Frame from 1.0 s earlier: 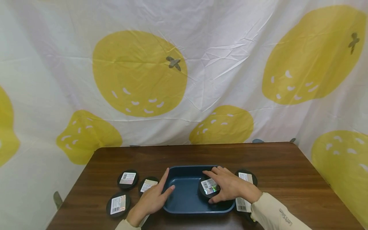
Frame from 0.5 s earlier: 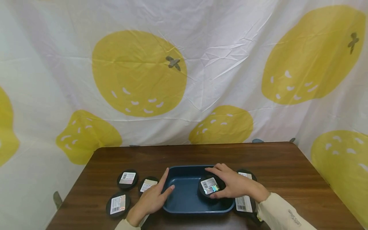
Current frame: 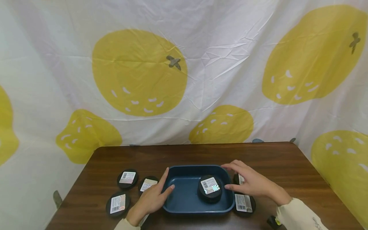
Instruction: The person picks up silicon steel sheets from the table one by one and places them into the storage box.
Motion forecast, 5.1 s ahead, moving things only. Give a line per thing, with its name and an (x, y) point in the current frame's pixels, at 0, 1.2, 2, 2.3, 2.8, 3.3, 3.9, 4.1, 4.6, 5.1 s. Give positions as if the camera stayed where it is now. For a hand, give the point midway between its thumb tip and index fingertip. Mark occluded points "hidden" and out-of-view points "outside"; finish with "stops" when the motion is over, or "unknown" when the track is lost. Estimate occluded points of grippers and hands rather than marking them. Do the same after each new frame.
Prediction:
right hand: (223, 173) (247, 189) (248, 195) (247, 196) (242, 195) (240, 196) (238, 198) (237, 198) (239, 199) (241, 195)

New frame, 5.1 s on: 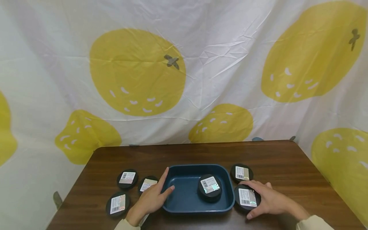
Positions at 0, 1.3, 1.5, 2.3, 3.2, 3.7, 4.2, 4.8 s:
black round silicon steel sheet with label: (248, 197) (251, 183) (251, 181) (246, 178) (235, 175) (229, 175) (223, 176) (217, 177)
right hand: (241, 194) (243, 179) (243, 177) (238, 173) (228, 172) (222, 172) (217, 173) (212, 175)

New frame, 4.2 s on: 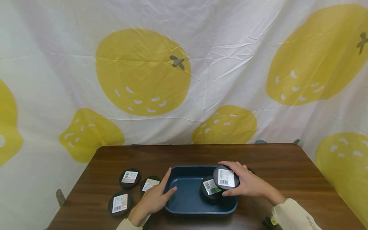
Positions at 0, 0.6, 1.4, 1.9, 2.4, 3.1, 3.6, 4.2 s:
black round silicon steel sheet with label: (227, 178) (220, 179) (214, 182) (213, 183) stops
right hand: (220, 174) (214, 176) (210, 178) (208, 179) (208, 180) (208, 181) stops

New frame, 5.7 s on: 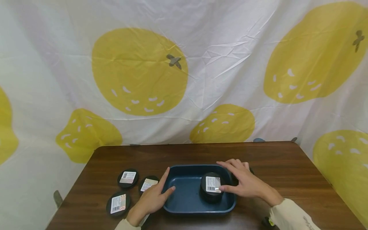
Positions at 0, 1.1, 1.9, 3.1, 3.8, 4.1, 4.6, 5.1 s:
right hand: (218, 171) (236, 167) (240, 169) (239, 170) (239, 170) (239, 168) (239, 167) (238, 165)

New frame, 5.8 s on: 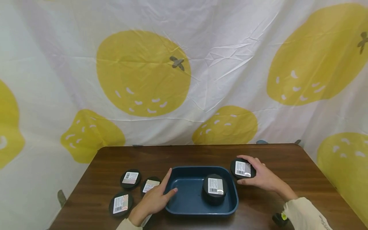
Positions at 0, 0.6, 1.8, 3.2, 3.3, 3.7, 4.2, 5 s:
black round silicon steel sheet with label: (243, 169) (238, 169) (227, 170) (216, 180) stops
right hand: (236, 165) (231, 166) (220, 168) (211, 177) stops

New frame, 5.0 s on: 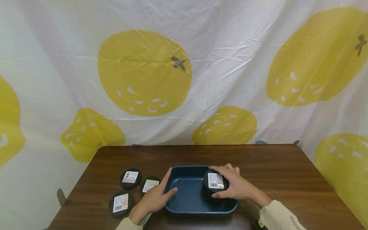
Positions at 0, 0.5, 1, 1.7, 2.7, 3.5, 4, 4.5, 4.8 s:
left hand: (177, 174) (177, 174) (177, 174) (177, 174) (178, 174) (161, 175) (149, 192) (143, 203) (143, 205)
right hand: (210, 178) (211, 177) (214, 168) (224, 163) stops

